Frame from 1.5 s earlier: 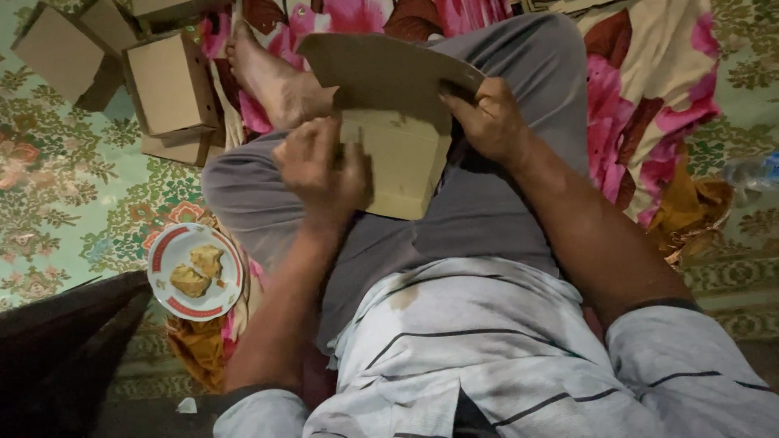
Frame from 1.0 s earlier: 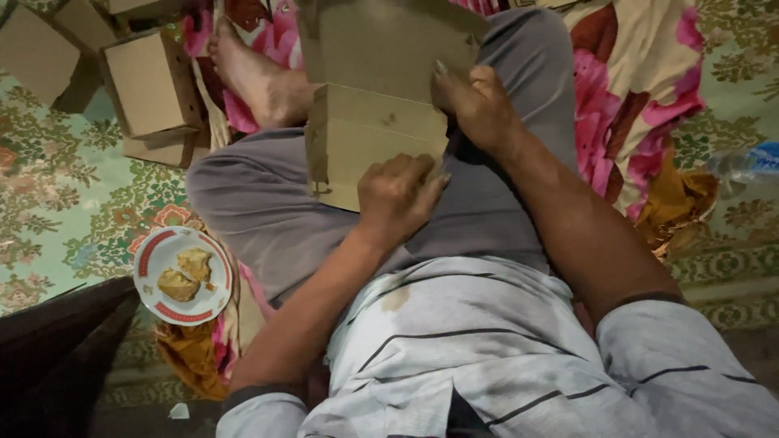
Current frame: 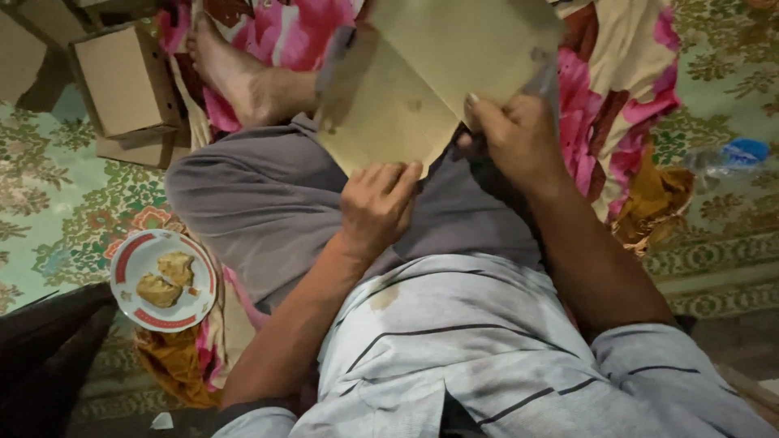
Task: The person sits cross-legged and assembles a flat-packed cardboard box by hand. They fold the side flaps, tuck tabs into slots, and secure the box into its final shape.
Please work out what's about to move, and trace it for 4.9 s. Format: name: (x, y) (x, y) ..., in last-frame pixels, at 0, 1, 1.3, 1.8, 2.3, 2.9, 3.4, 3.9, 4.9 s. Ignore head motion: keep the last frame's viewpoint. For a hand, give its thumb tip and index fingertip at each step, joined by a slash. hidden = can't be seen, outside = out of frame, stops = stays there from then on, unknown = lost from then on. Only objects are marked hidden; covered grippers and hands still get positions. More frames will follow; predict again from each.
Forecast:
brown cardboard clamshell box: (420, 75) (445, 105) (444, 102) (439, 107) (427, 113) (424, 115) (371, 98) (350, 112) (339, 123)
left hand: (416, 179)/(419, 165) (406, 193)/(411, 191) (405, 192)/(412, 190) (410, 186)/(415, 186) (420, 181)/(421, 179) (414, 183)/(412, 184) (379, 161)/(379, 165) (368, 136)/(377, 141) (327, 137)/(352, 130)
right hand: (468, 101)/(469, 136) (471, 151)/(472, 158) (454, 156)/(456, 159) (445, 165)/(452, 168) (429, 171)/(438, 173) (537, 114)/(534, 98) (450, 105)/(436, 47) (376, 206)/(397, 130) (389, 192)/(381, 137)

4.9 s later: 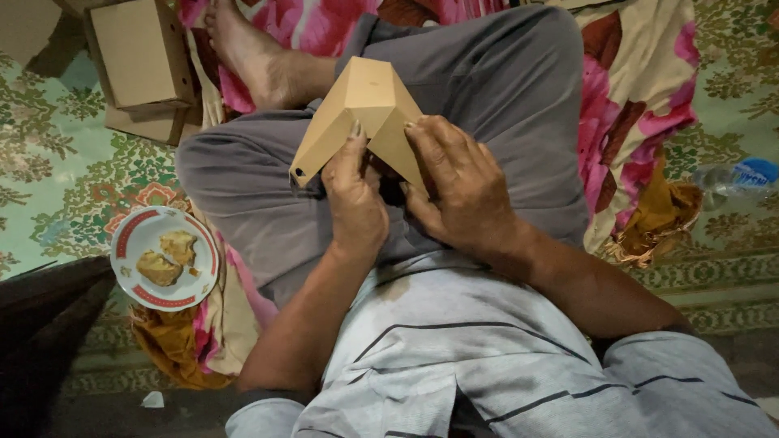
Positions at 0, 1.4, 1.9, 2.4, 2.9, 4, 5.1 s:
brown cardboard clamshell box: (365, 109) (349, 120) (351, 117) (352, 119) (366, 129) (367, 137) (358, 144)
left hand: (352, 122)/(377, 118) (327, 107)/(343, 127) (344, 117)/(344, 126) (367, 125)/(373, 138) (395, 139)/(394, 138) (414, 153)/(411, 141) (402, 174)/(403, 182)
right hand: (407, 184)/(406, 127) (407, 188)/(399, 135) (406, 188)/(399, 136) (410, 182)/(411, 129) (404, 173)/(412, 129) (426, 134)/(421, 121) (376, 152)/(373, 149)

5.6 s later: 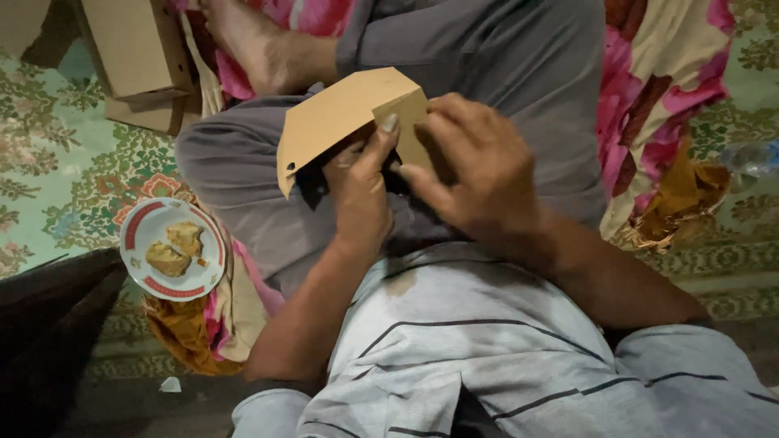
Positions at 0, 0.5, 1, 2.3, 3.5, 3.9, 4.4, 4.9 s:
left hand: (395, 117)/(389, 106) (383, 131)/(392, 117) (391, 132)/(396, 128) (410, 129)/(425, 150) (410, 132)/(426, 145) (406, 125)/(409, 125) (404, 130)/(406, 144) (410, 129)/(417, 143)
right hand: (402, 160)/(424, 125) (411, 135)/(418, 111) (411, 141)/(419, 115) (443, 120)/(441, 121) (445, 111)/(448, 120) (441, 114)/(443, 121) (440, 120)/(442, 119) (427, 115)/(432, 116)

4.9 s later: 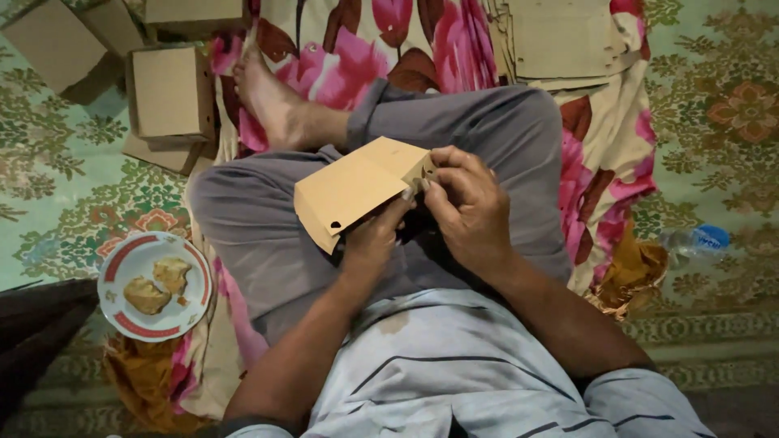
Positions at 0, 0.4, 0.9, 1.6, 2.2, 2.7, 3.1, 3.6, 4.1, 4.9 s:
brown cardboard clamshell box: (365, 180) (364, 183) (363, 183) (362, 184) (362, 183) (362, 184) (365, 187) (365, 186) (361, 183) (352, 151)
left hand: (409, 191)/(412, 203) (412, 195)/(412, 199) (411, 197)/(410, 200) (414, 198)/(410, 197) (398, 200)/(394, 196) (408, 186)/(417, 212) (409, 185)/(409, 216) (407, 188)/(412, 212) (404, 185)/(412, 191) (399, 143)/(400, 157)
right hand: (426, 180)/(430, 181) (429, 186)/(431, 187) (429, 187)/(434, 189) (429, 186)/(431, 187) (427, 184)/(429, 187) (424, 186)/(425, 186) (429, 188)/(429, 188) (420, 191)/(424, 184) (417, 192)/(424, 194) (412, 143)/(417, 143)

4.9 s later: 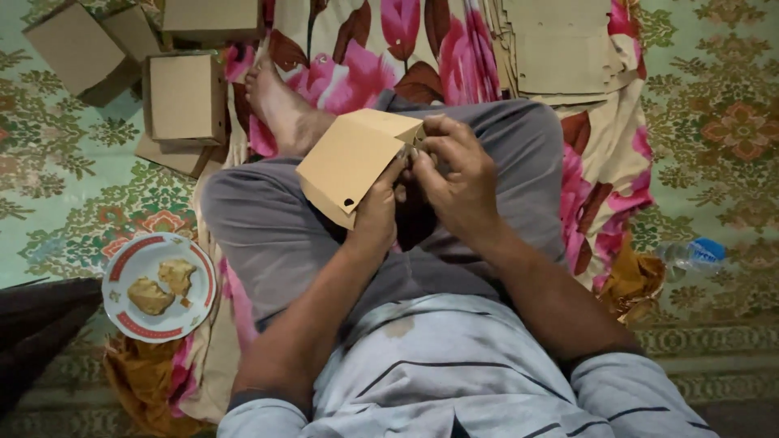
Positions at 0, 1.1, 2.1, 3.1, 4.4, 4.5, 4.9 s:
brown cardboard clamshell box: (359, 158) (361, 173) (349, 176) (363, 174) stops
left hand: (404, 152)/(405, 165) (391, 193)/(384, 169) (357, 151)/(360, 148) (401, 178)/(396, 169) (403, 180)/(397, 189) (402, 181)/(400, 176) (402, 178)/(397, 202)
right hand: (418, 152)/(422, 152) (418, 159)/(419, 161) (409, 168)/(407, 163) (402, 182)/(412, 144) (417, 164)/(414, 145) (418, 164)/(415, 144) (415, 170)/(418, 147)

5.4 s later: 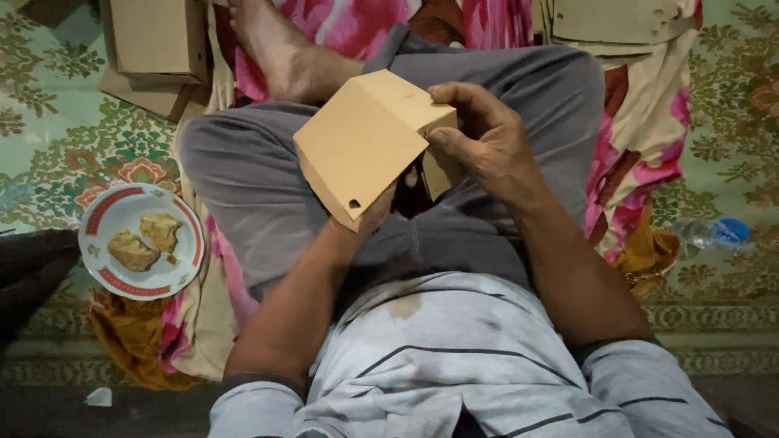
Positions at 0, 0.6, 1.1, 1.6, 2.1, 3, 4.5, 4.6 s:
brown cardboard clamshell box: (375, 136) (374, 128) (368, 140) (371, 135) (373, 137) (432, 127) (394, 100) (391, 95)
left hand: (407, 141)/(408, 137) (402, 147)/(411, 142) (383, 146)/(395, 137) (391, 148)/(405, 149) (420, 138)/(391, 133) (374, 153)/(379, 162) (339, 112)/(338, 121) (341, 112)/(341, 116)
right hand: (435, 134)/(436, 95) (433, 127)/(444, 85) (423, 141)/(428, 104) (426, 132)/(438, 93) (438, 119)/(433, 98) (541, 59)/(483, 73) (456, 96)/(440, 88) (472, 109)/(452, 76)

